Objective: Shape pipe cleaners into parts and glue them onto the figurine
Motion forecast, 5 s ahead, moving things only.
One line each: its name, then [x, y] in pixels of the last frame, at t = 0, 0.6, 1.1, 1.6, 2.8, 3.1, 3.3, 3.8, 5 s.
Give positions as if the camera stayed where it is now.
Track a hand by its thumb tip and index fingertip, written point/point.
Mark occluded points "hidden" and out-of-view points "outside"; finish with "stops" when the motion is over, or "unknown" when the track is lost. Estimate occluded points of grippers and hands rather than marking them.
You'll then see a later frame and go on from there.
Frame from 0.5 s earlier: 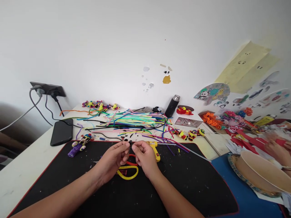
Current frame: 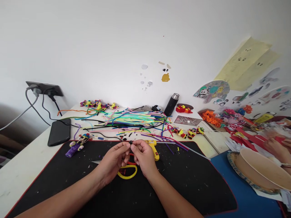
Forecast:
purple pipe cleaner figurine: [77, 145] [77, 145] [77, 145] [77, 145] [74, 138] [69, 132] [94, 121] [108, 121] [116, 127]
small black pipe cleaner piece: [131, 143] [130, 144] [127, 143] [130, 143] [124, 147] [122, 145] [117, 136] [121, 135] [119, 138]
left hand: [132, 144]/[128, 148] [132, 145]/[128, 150] [130, 146]/[125, 154] [78, 137]/[76, 136] [72, 146]/[68, 150] [76, 139]/[73, 143] [102, 126]/[98, 129] [115, 127]/[112, 128] [121, 134]/[117, 132]
right hand: [132, 145]/[133, 145] [131, 145]/[131, 145] [128, 144]/[129, 146] [131, 144]/[132, 147] [125, 148]/[127, 150] [123, 146]/[125, 148] [119, 137]/[120, 139] [121, 136]/[123, 138] [120, 138]/[122, 141]

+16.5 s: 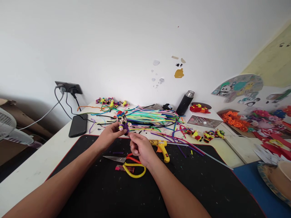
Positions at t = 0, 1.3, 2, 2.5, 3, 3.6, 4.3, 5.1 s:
purple pipe cleaner figurine: [123, 123] [107, 132] [101, 137] stops
yellow hot glue gun: [161, 147] [161, 147] [161, 147] [161, 147] [161, 147] [161, 147] [161, 147] [157, 138]
left hand: [128, 130]/[125, 129] [110, 139]/[103, 142] [101, 143]/[97, 140] [77, 133]/[78, 136] [104, 138]/[97, 151] [132, 132]/[134, 134] [134, 135]/[136, 137] [160, 150]/[156, 151]
right hand: [130, 135]/[128, 135] [129, 135]/[125, 135] [125, 138]/[122, 139] [122, 141]/[120, 142] [124, 139]/[122, 141] [161, 149]/[159, 152] [162, 150]/[165, 152] [158, 138]/[160, 144]

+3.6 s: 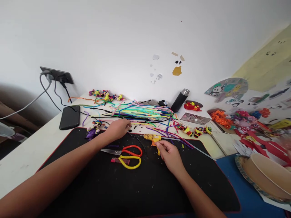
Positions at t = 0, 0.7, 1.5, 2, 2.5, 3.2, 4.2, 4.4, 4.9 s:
yellow hot glue gun: [155, 140] [155, 141] [153, 132] [148, 129] [150, 120] [152, 122] [149, 124] stops
left hand: [128, 126]/[130, 128] [130, 129]/[132, 131] [156, 144]/[152, 144] [152, 141]/[148, 141] [138, 118]/[133, 119] [135, 117]/[132, 117] [135, 117]/[131, 119] stops
right hand: [156, 143]/[154, 146] [156, 144]/[159, 146] [154, 132]/[155, 138] [148, 127]/[143, 135] [148, 118]/[143, 120] [149, 122]/[144, 125] [144, 125]/[144, 138] stops

